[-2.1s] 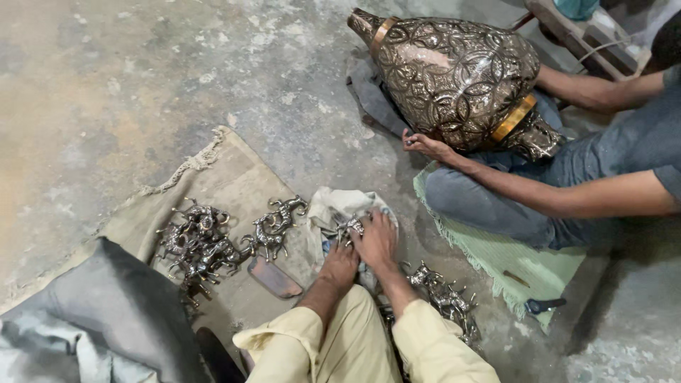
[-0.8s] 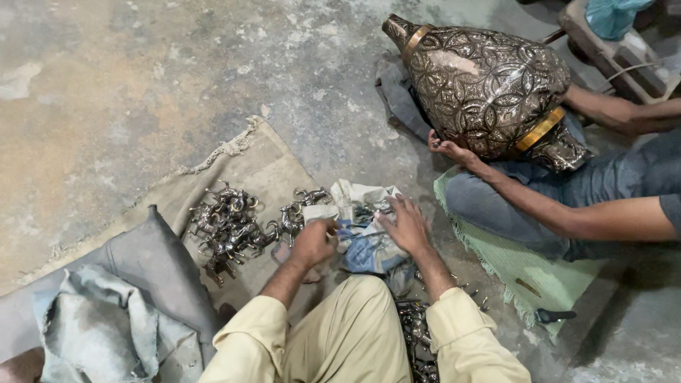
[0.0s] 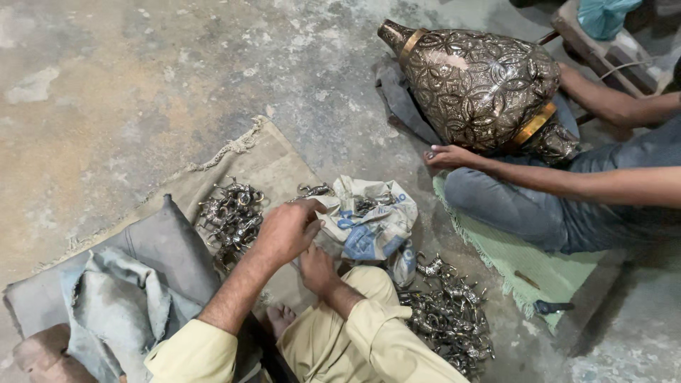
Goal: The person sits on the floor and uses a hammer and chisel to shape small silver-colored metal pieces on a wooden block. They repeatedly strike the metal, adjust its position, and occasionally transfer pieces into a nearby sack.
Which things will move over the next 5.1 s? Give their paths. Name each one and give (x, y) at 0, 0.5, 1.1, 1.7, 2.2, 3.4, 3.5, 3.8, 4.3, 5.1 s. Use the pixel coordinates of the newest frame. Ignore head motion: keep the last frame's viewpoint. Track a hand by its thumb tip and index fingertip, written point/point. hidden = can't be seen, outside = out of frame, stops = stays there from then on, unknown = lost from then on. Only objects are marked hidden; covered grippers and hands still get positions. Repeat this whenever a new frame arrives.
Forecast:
flat pinkish sharpening stone: (336, 239) (367, 228) (362, 233) stops
small orange-brown chisel: hidden hidden hidden outside outside outside outside (133, 368) outside outside
silver metal animal figurine: (314, 190) (314, 190) (314, 190) (314, 190) (314, 190) (314, 190) (314, 190) (314, 190) (298, 198) (305, 170)
silver metal animal figurine: (371, 203) (371, 203) (371, 203) (369, 189) (359, 202) (347, 203) stops
left hand: (322, 225)/(324, 211) (284, 268)/(292, 251) (189, 366)/(196, 329) outside/(181, 370) outside/(194, 367) outside outside (144, 370)/(130, 362) outside outside
right hand: (298, 259)/(292, 237) (375, 245)/(372, 222) (365, 229)/(364, 213) (379, 171)/(379, 167) (372, 192)/(371, 184) (267, 313)/(254, 294) (269, 312)/(255, 291) (253, 295)/(254, 273) (281, 199)/(290, 182) (297, 167)/(299, 154)

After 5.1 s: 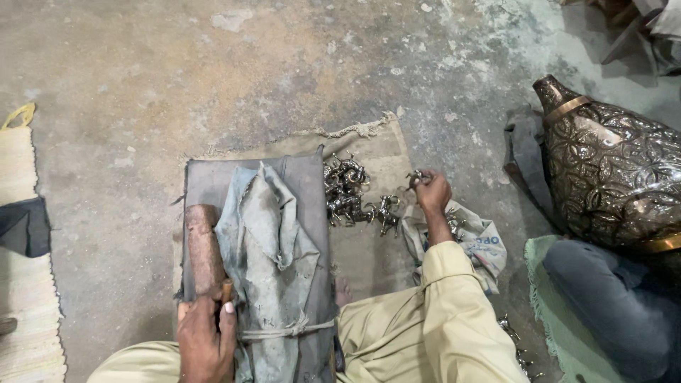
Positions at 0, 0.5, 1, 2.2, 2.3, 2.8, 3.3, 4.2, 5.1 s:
small orange-brown chisel: (227, 294) (200, 297) (215, 306) (278, 332) (277, 316) (157, 295) (140, 284) (222, 310) (257, 348)
silver metal animal figurine: (418, 179) (327, 235) (251, 320) (214, 370) stops
thin grey strap: (287, 331) (287, 331) (242, 311) (211, 316) (209, 311) (253, 276) (229, 290) (260, 291) (296, 318)
left hand: (228, 306)/(220, 308) (212, 294)/(204, 285) (234, 323)/(213, 288) (278, 327)/(279, 313) (279, 311)/(279, 299) (176, 289)/(173, 272) (152, 250)/(152, 238) (229, 316)/(228, 286) (263, 352)/(258, 337)
right hand: (414, 173)/(421, 163) (344, 232)/(335, 211) (306, 310)/(287, 309) (315, 310)/(318, 292) (318, 308)/(319, 297) (315, 262)/(307, 263) (302, 285)/(301, 284) (298, 288)/(302, 288) (300, 278)/(302, 292)

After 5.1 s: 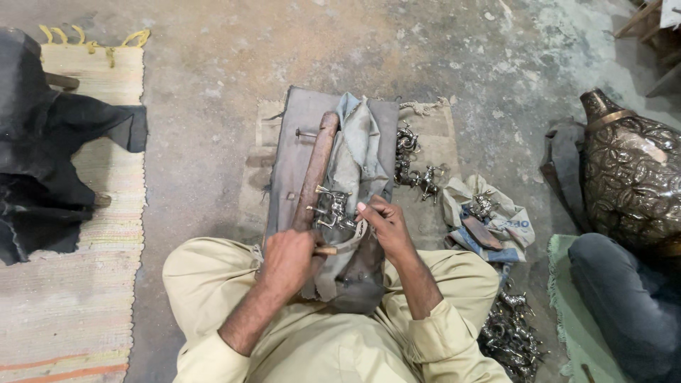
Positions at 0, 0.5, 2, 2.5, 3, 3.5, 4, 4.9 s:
small orange-brown chisel: (322, 251) (365, 279) (292, 223) (222, 213) hidden hidden hidden hidden
silver metal animal figurine: (335, 211) (335, 211) (330, 224) (334, 223) (328, 223) (328, 222) (327, 221) (334, 221)
thin grey strap: (351, 242) (375, 242) (308, 219) (272, 217) (289, 221) (294, 222) (294, 224) (291, 219)
left hand: (323, 260)/(320, 248) (377, 278)/(378, 270) (307, 228)/(295, 226) (236, 212)/(238, 201) (273, 214)/(281, 212) (306, 198)/(309, 190) (299, 208)/(300, 198) (276, 196)/(275, 182)
right hand: (361, 208)/(359, 222) (360, 207)/(359, 223) (351, 223)/(354, 226) (359, 237)/(361, 219) (357, 242)/(361, 219) (363, 242)/(362, 221) stops

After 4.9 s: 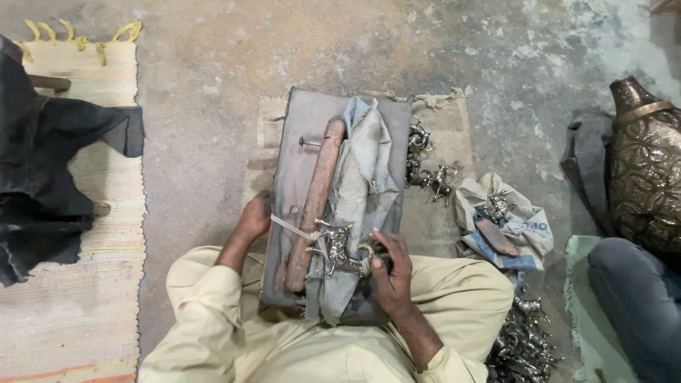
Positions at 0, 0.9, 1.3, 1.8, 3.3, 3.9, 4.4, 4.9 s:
small orange-brown chisel: hidden (313, 196) (321, 193) (343, 201) (349, 204) (353, 204) stops
dark wooden mallet bar: hidden (410, 229) (418, 233) (410, 198) (422, 165) (422, 175) (430, 179) (426, 211)
thin grey strap: (296, 229) (386, 259) stops
left hand: (280, 201)/(279, 185) (322, 214)/(322, 199) (331, 209)/(326, 198) (349, 218)/(338, 196) (353, 220)/(344, 203) stops
right hand: (376, 257)/(376, 233) (404, 220)/(400, 227) (410, 236)/(402, 232) (402, 219)/(407, 202) (423, 192)/(424, 171) (424, 192)/(428, 174) (430, 202)/(430, 181) (428, 222)/(429, 202)

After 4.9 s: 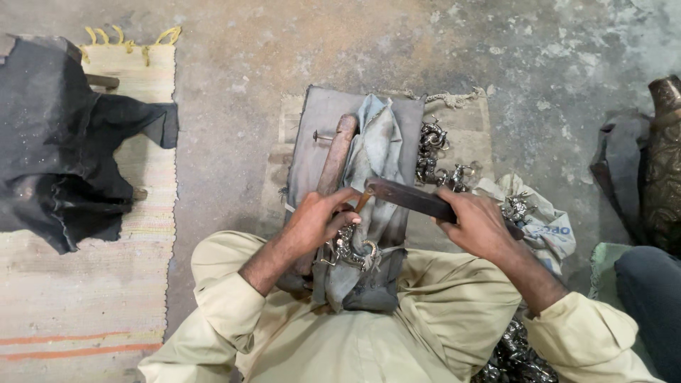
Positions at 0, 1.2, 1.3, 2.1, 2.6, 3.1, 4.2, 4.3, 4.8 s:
small orange-brown chisel: (362, 202) (361, 200) (362, 201) (373, 216) (373, 215) (375, 216) (383, 234) stops
dark wooden mallet bar: (436, 207) (440, 200) (444, 183) (439, 223) (445, 227) (447, 223) (423, 263) (443, 263) (434, 272)
left hand: (359, 217)/(358, 197) (357, 219)/(358, 196) (356, 218)/(359, 194) (365, 228)/(375, 208) (368, 229)/(378, 208) (359, 226)/(376, 209) (368, 241)/(381, 226) (367, 240)/(380, 227) (356, 232)/(382, 226)
right hand: (437, 218)/(439, 199) (444, 209)/(441, 184) (442, 205)/(449, 181) (443, 235)/(454, 215) (443, 234)/(452, 219) (443, 234)/(455, 213) (412, 280)/(425, 261) (422, 279)/(442, 261) (428, 284)/(448, 265)

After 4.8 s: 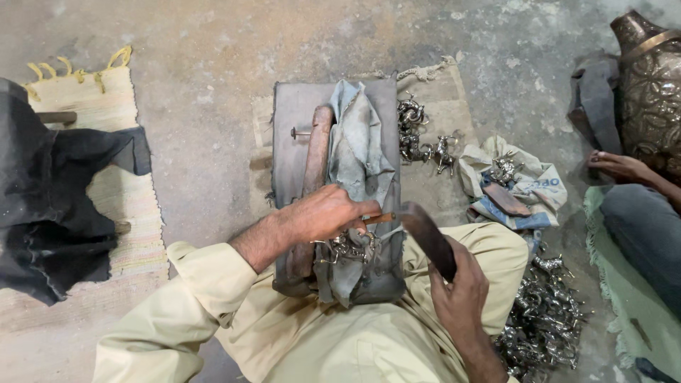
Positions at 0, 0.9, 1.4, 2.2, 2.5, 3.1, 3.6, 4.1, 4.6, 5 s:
small orange-brown chisel: (377, 219) (379, 219) (375, 222) (325, 217) (326, 214) (328, 206) (329, 212) (326, 214) (335, 206) (341, 207)
dark wooden mallet bar: (434, 247) (455, 248) (437, 248) (420, 201) (415, 172) (403, 153) (420, 150) (417, 151) (413, 163) (431, 161)
left hand: (349, 223)/(373, 211) (356, 226)/(380, 210) (348, 229)/(373, 215) (338, 226)/(328, 216) (341, 222)/(329, 219) (340, 219)/(329, 211) (343, 218)/(330, 211) (343, 218)/(330, 215) (347, 218)/(334, 199) (351, 216)/(338, 198)
right hand: (430, 260)/(446, 237) (435, 266)/(449, 239) (438, 263)/(452, 235) (422, 208)/(413, 189) (417, 175)/(401, 164) (411, 166)/(395, 146) (416, 163)/(400, 145) (414, 158)/(395, 143) (417, 180)/(412, 156) (427, 169)/(410, 146)

